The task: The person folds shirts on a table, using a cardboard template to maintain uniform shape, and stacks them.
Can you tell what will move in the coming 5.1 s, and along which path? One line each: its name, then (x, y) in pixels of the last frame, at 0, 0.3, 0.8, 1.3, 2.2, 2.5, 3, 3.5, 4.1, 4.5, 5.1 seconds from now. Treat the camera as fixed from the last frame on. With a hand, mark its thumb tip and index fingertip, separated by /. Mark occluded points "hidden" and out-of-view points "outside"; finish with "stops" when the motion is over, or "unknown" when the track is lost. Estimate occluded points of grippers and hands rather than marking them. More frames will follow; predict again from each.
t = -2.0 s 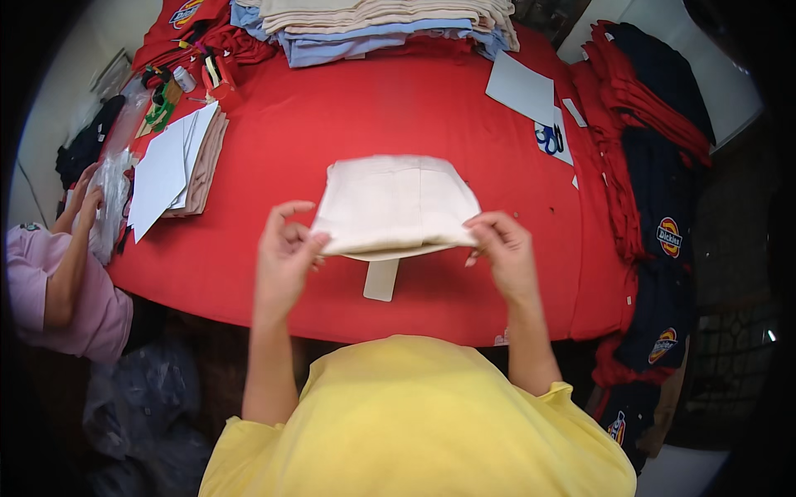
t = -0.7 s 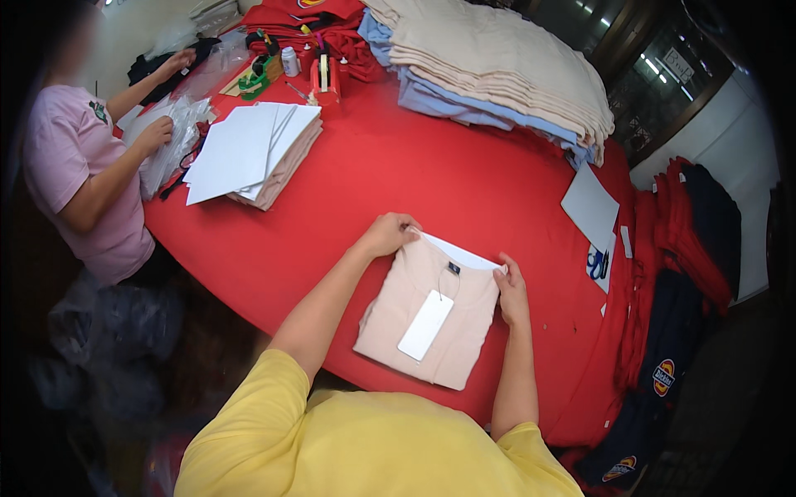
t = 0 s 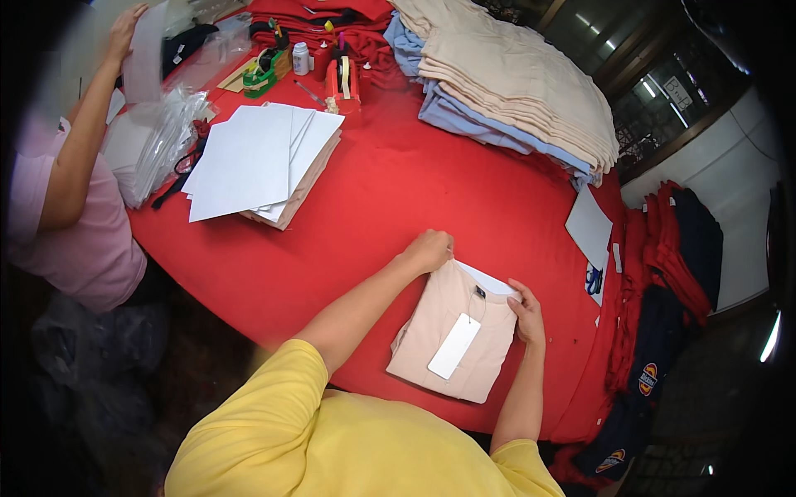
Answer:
folded beige shirt with white tag: (455, 329) (400, 266) (351, 211) (358, 204) stops
stack of white cardboard sheets: (257, 162) (257, 162) (257, 162) (275, 153) (329, 120) (508, 269) (498, 259) (587, 224) (597, 229) stops
beige long-sleeved shirt: (516, 62) (516, 62) (516, 62) (516, 62) (516, 62) (516, 62) (516, 62) (516, 62) (516, 59) (552, 214) (456, 341)
left hand: (449, 254)/(447, 251) (396, 175)/(396, 174) (296, 164)/(279, 142) (244, 159)/(219, 148) (262, 152)/(259, 126) (450, 272)/(450, 242) (472, 275)/(461, 244) (463, 276)/(460, 245) (456, 283)/(457, 263) (435, 251)/(434, 245) (482, 270)/(472, 254)
right hand: (511, 296)/(507, 285) (455, 237)/(450, 227) (404, 184)/(406, 170) (302, 158)/(315, 154) (381, 178)/(393, 149) (528, 299)/(536, 279) (506, 307)/(505, 297) (599, 248)/(614, 247) (608, 134)/(606, 131) (565, 344)/(564, 341) (503, 294)/(509, 288)

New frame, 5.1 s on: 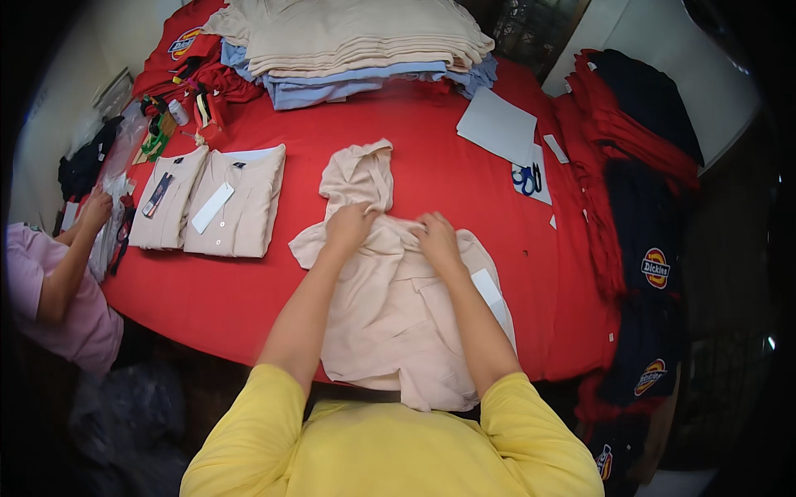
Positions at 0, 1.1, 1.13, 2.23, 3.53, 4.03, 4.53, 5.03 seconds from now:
beige long-sleeved shirt: (398, 298) (419, 234) (421, 237) (422, 275) (414, 262) (415, 242) stops
single cardboard template sheet: hidden hidden hidden hidden hidden hidden (500, 122) (508, 56)
left hand: (375, 214)/(365, 203) (336, 177)/(322, 145) (339, 200)/(325, 171) (286, 334)/(303, 319) (266, 297)/(264, 279) (309, 201)/(292, 181) (342, 185)/(328, 162) (336, 189)/(327, 168)
right hand: (415, 230)/(421, 221) (515, 193)/(523, 174) (504, 206)/(512, 186) (548, 360)/(554, 348) (538, 312)/(547, 298) (520, 197)/(526, 186) (451, 117)/(476, 115) (531, 92)/(530, 77)

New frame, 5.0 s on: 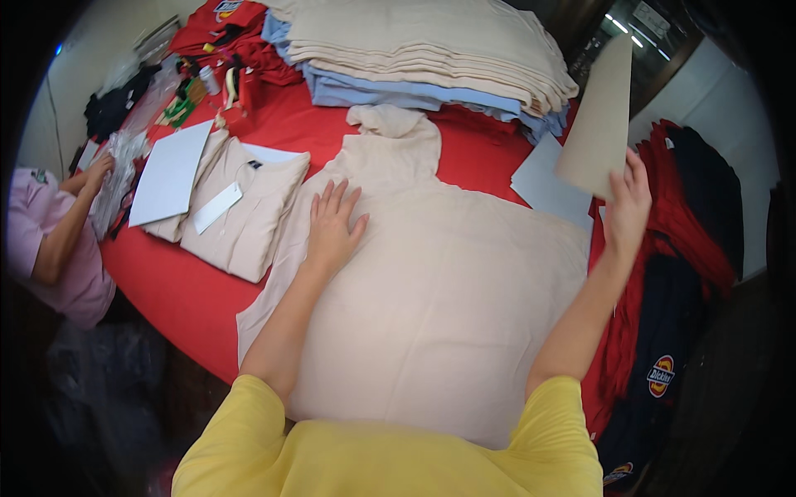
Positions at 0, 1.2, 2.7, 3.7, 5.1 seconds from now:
folded beige shirt with white tag: (245, 207) (245, 207) (245, 195) (249, 174) (249, 174)
beige long-sleeved shirt: (423, 298) (423, 298) (423, 298) (423, 298) (393, 327)
single cardboard template sheet: (601, 122) (355, 297) (349, 307) (320, 294) (326, 357)
left hand: (361, 220)/(357, 193) (309, 203)/(306, 196) (245, 261)/(253, 224) (239, 309)/(237, 309) (323, 301)/(303, 266)
right hand: (614, 176)/(617, 154) (386, 211)/(389, 186) (356, 276)/(370, 248) (331, 254)/(338, 228) (333, 255)/(331, 225)

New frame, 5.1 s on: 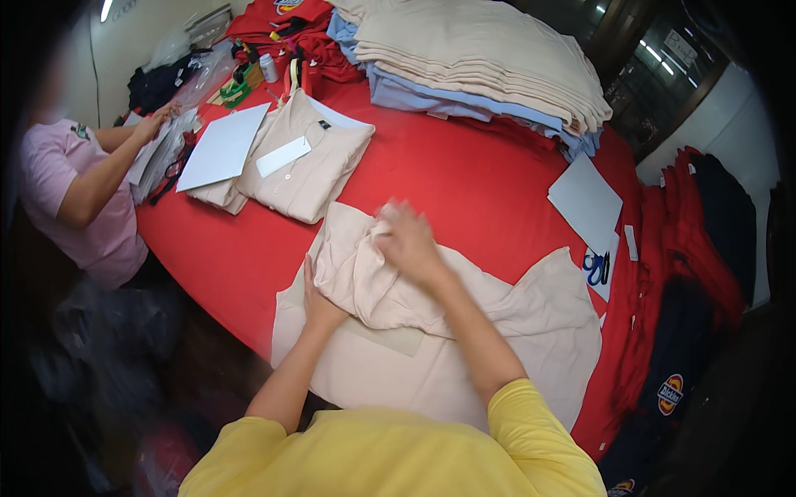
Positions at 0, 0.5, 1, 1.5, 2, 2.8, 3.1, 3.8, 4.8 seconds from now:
beige long-sleeved shirt: (429, 317) (491, 339) (495, 357) (484, 371) (459, 408) (432, 377) (408, 417) (480, 357) (455, 308)
left hand: (366, 286)/(350, 250) (343, 282)/(356, 261) (334, 274)/(352, 256) (321, 284)/(344, 259) (335, 282)/(348, 270) (348, 288)/(345, 270) (328, 227)/(345, 253) (334, 248)/(333, 237) (340, 238)/(333, 233)
right hand: (383, 240)/(384, 213) (426, 325)/(405, 312) (593, 389)/(599, 379) (575, 338)/(599, 335) (406, 414)/(402, 401) (341, 413)/(348, 406) (401, 301)/(363, 295) (566, 410)/(568, 407) (462, 168)/(478, 169)

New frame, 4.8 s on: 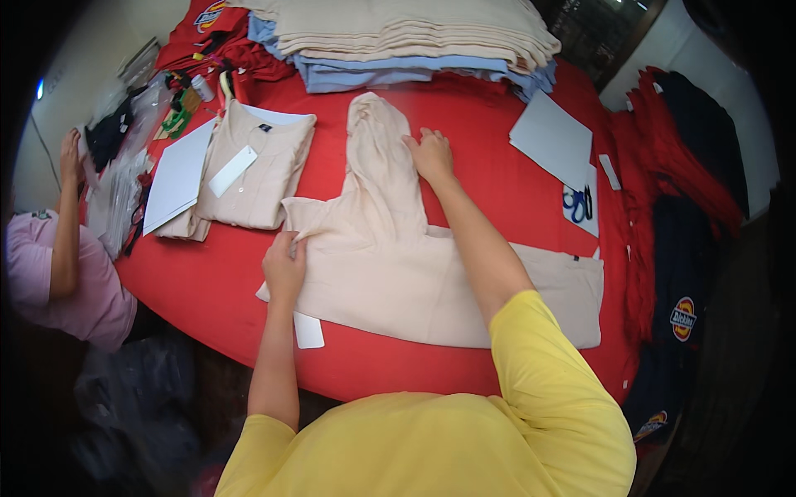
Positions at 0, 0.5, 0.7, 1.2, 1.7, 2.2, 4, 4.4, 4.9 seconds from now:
beige long-sleeved shirt: (423, 283) (421, 279) (421, 276) (428, 280) (428, 279) (434, 279) (394, 275) (394, 271) (400, 256)
left hand: (302, 240)/(296, 237) (299, 242)/(294, 241) (300, 241)/(295, 240) (294, 240)/(287, 229) (319, 269)/(314, 254) (416, 273)/(416, 246) (519, 249)/(508, 240) (531, 259)/(524, 245) (503, 289)/(503, 260)
right hand: (407, 136)/(425, 132) (475, 150)/(474, 138) (468, 189)/(476, 173) (404, 282)/(390, 265) (446, 285)/(434, 280) (576, 317)/(597, 313) (519, 288)/(523, 287) (519, 284)/(524, 258) (519, 305)/(509, 295)

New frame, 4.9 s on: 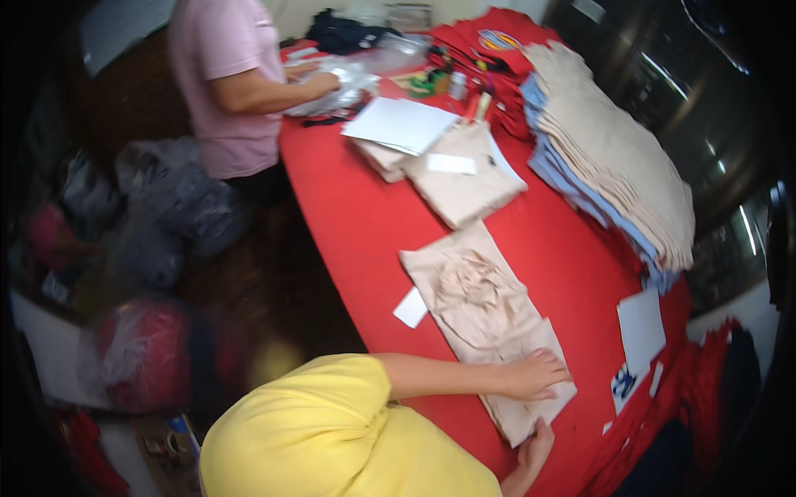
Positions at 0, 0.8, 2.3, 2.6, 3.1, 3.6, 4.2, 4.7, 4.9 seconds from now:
beige long-sleeved shirt: (488, 323) (510, 311) (481, 314) (469, 311) (497, 332) (503, 328) stops
left hand: (552, 394)/(568, 375) (145, 197)/(153, 205) (451, 285)/(430, 274) (441, 312)/(424, 292) (467, 404)/(468, 377) (446, 347)/(446, 331) (453, 336)/(442, 337) (451, 344)/(436, 338) (454, 346)/(456, 323)
right hand: (539, 419)/(536, 409) (557, 395)/(552, 394) (456, 315)/(469, 288) (493, 311)/(526, 299) (480, 296)/(502, 272) (532, 393)/(539, 385) (515, 383)/(507, 392) (504, 384)/(505, 400) (503, 386)/(512, 397)

